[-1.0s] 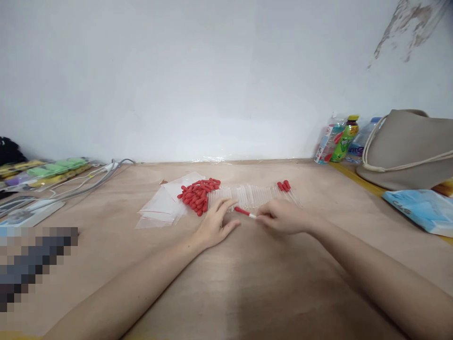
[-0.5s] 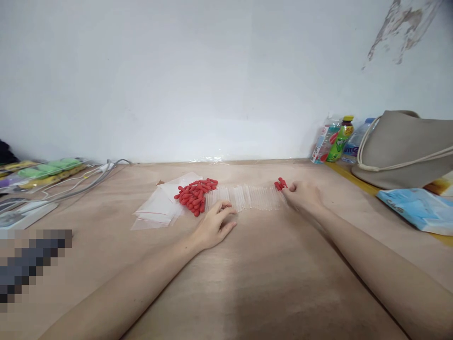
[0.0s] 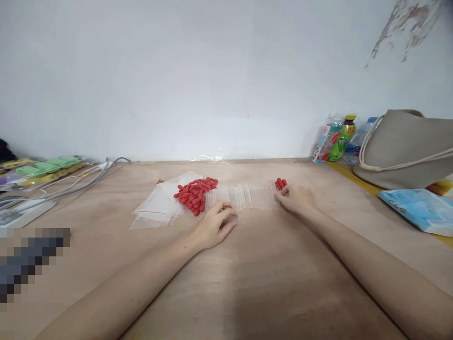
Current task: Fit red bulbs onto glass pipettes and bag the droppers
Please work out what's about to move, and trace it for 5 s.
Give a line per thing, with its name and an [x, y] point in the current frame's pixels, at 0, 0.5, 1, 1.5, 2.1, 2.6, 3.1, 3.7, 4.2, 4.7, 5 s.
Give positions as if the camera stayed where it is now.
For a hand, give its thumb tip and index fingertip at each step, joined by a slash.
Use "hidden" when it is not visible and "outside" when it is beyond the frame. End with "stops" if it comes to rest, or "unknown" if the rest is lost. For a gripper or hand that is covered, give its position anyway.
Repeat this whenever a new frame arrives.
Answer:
red rubber bulb: hidden hidden hidden [228, 210] [229, 215] [233, 220] [233, 219] [234, 222] [236, 224] [244, 203] [274, 181]
clear glass pipette: hidden hidden [260, 203] [255, 205] [248, 215] [248, 219] [247, 219] [247, 221] [246, 223] [258, 204] [282, 191]
left hand: [234, 223]/[239, 217] [226, 210]/[225, 207] [202, 199]/[198, 202] [231, 212]/[229, 209] [235, 216]/[237, 214] [236, 222]/[241, 220] [237, 223]/[239, 217] [239, 225]/[241, 222] [240, 227]/[243, 225] [238, 223]/[239, 204] [236, 222]/[240, 214]
right hand: [278, 192]/[282, 200] [277, 194]/[280, 202] [261, 206]/[262, 208] [263, 211]/[258, 209] [256, 218]/[255, 220] [256, 219]/[251, 220] [252, 220]/[249, 218] [252, 222]/[246, 221] [248, 225]/[245, 227] [258, 204]/[260, 209] [280, 184]/[282, 185]

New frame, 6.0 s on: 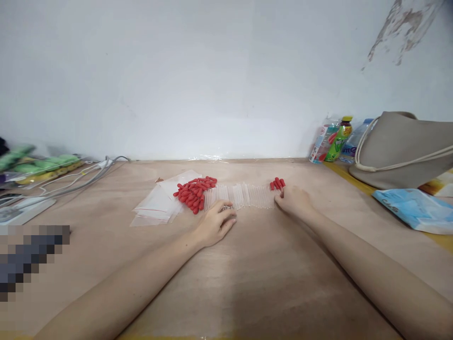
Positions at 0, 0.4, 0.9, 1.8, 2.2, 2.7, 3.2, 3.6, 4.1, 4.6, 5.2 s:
red rubber bulb: hidden hidden hidden [242, 221] [239, 221] [230, 209] [230, 213] [233, 216] [233, 217] [235, 220] [280, 173]
clear glass pipette: hidden hidden [256, 202] [251, 204] [252, 205] [247, 210] [245, 214] [246, 215] [245, 217] [244, 220] [289, 187]
left hand: [233, 220]/[237, 216] [216, 200]/[212, 199] [204, 197]/[199, 200] [236, 224]/[243, 219] [240, 223]/[241, 219] [230, 212]/[231, 209] [232, 214]/[235, 211] [235, 219]/[238, 216] [235, 220]/[238, 217] [237, 223]/[240, 220] [234, 220]/[239, 215]
right hand: [280, 196]/[282, 200] [276, 188]/[281, 190] [258, 204]/[258, 208] [259, 208]/[254, 206] [259, 207]/[253, 206] [255, 213]/[251, 213] [252, 217]/[247, 217] [253, 216]/[246, 216] [253, 216]/[247, 220] [245, 219]/[241, 221] [284, 183]/[282, 186]

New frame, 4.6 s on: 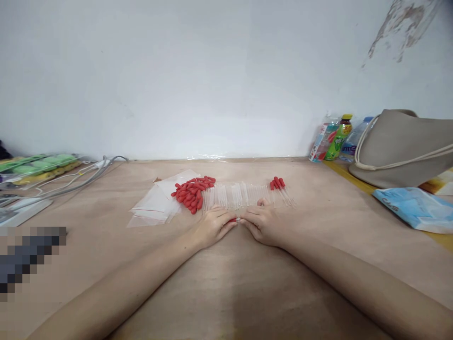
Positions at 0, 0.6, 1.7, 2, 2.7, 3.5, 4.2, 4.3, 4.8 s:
red rubber bulb: [233, 220] [279, 173] [273, 182] stops
clear glass pipette: [242, 220] [288, 186] hidden hidden hidden hidden [280, 195] stops
red rubber bulb: hidden hidden hidden hidden [205, 183] [206, 183] [227, 211] [227, 210] [226, 216]
clear glass pipette: hidden hidden hidden hidden [248, 205] [248, 206] [243, 211] [243, 211] [242, 216]
left hand: [236, 223]/[238, 220] [232, 220]/[237, 215] [232, 221]/[236, 219] [231, 215]/[231, 213] [208, 186]/[207, 184] [204, 181]/[207, 178] [228, 212]/[227, 208] [228, 214]/[228, 210] [231, 217]/[232, 216]
right hand: [243, 219]/[239, 221] [283, 182]/[281, 185] [272, 195]/[273, 200] [275, 196]/[277, 202] [255, 208]/[249, 203] [256, 208]/[250, 208] [249, 215]/[245, 214] [250, 215]/[245, 214] [248, 218]/[243, 218]

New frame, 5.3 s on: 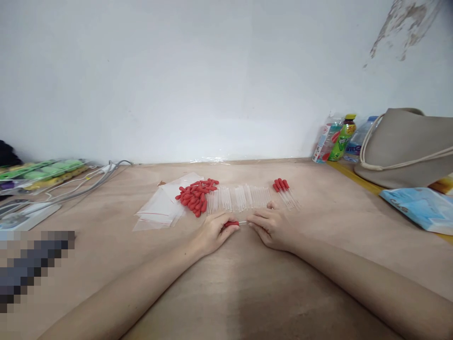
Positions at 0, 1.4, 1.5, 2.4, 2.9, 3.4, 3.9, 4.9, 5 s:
red rubber bulb: [232, 224] [265, 181] [270, 183] stops
clear glass pipette: [247, 222] [275, 190] [278, 192] hidden hidden [277, 198] stops
red rubber bulb: hidden hidden hidden hidden [209, 181] [211, 176] [226, 215] [234, 226] [234, 227]
clear glass pipette: hidden hidden hidden hidden [261, 196] [253, 207] [250, 211] [247, 223] [247, 224]
left hand: [237, 226]/[238, 225] [234, 225]/[236, 211] [234, 225]/[237, 215] [234, 225]/[237, 219] [213, 179]/[209, 177] [212, 174]/[211, 177] [231, 220]/[231, 215] [235, 227]/[240, 227] [235, 228]/[241, 228]
right hand: [253, 222]/[250, 225] [272, 192]/[273, 200] [275, 190]/[278, 199] [271, 195]/[271, 196] [264, 197]/[265, 201] [256, 211]/[257, 215] [257, 215]/[250, 213] [252, 224]/[247, 227] [251, 224]/[248, 228]

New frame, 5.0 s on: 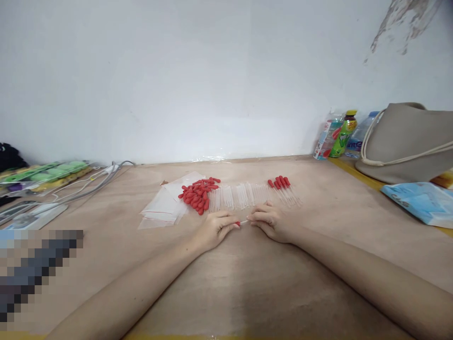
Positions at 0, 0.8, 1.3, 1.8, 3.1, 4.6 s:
red rubber bulb: [236, 224] [235, 224] [237, 226] [258, 181] [270, 183] [270, 183]
clear glass pipette: [248, 221] [248, 223] [247, 224] [271, 189] hidden [277, 196]
left hand: [237, 224]/[243, 225] [240, 227]/[240, 228] [242, 229]/[242, 231] [235, 220]/[237, 209] [223, 191]/[223, 192] [237, 218]/[239, 215]
right hand: [253, 221]/[249, 225] [252, 222]/[250, 226] [247, 224]/[252, 233] [271, 190]/[271, 198] [272, 190]/[273, 193] [253, 213]/[250, 213]

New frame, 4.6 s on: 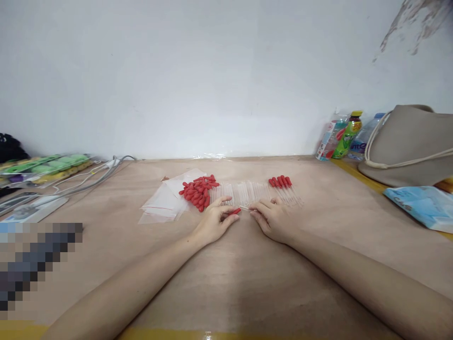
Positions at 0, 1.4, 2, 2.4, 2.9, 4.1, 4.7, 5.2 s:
red rubber bulb: [234, 212] [235, 219] [237, 223] [237, 222] [274, 175] [269, 183] stops
clear glass pipette: [249, 210] [250, 220] [251, 222] [249, 222] [284, 184] hidden hidden [277, 194]
clear glass pipette: hidden hidden hidden hidden hidden hidden [267, 191] [252, 202]
left hand: [238, 217]/[240, 214] [239, 220]/[242, 222] [241, 226]/[242, 224] [241, 225]/[243, 223] [237, 220]/[241, 210] [238, 221]/[241, 216] [231, 206]/[230, 205] unknown
right hand: [253, 212]/[250, 212] [254, 220]/[250, 222] [250, 222]/[254, 229] [247, 221]/[248, 230] [283, 184]/[281, 187] [269, 193]/[272, 197] [270, 191]/[272, 196] [258, 208]/[255, 204]

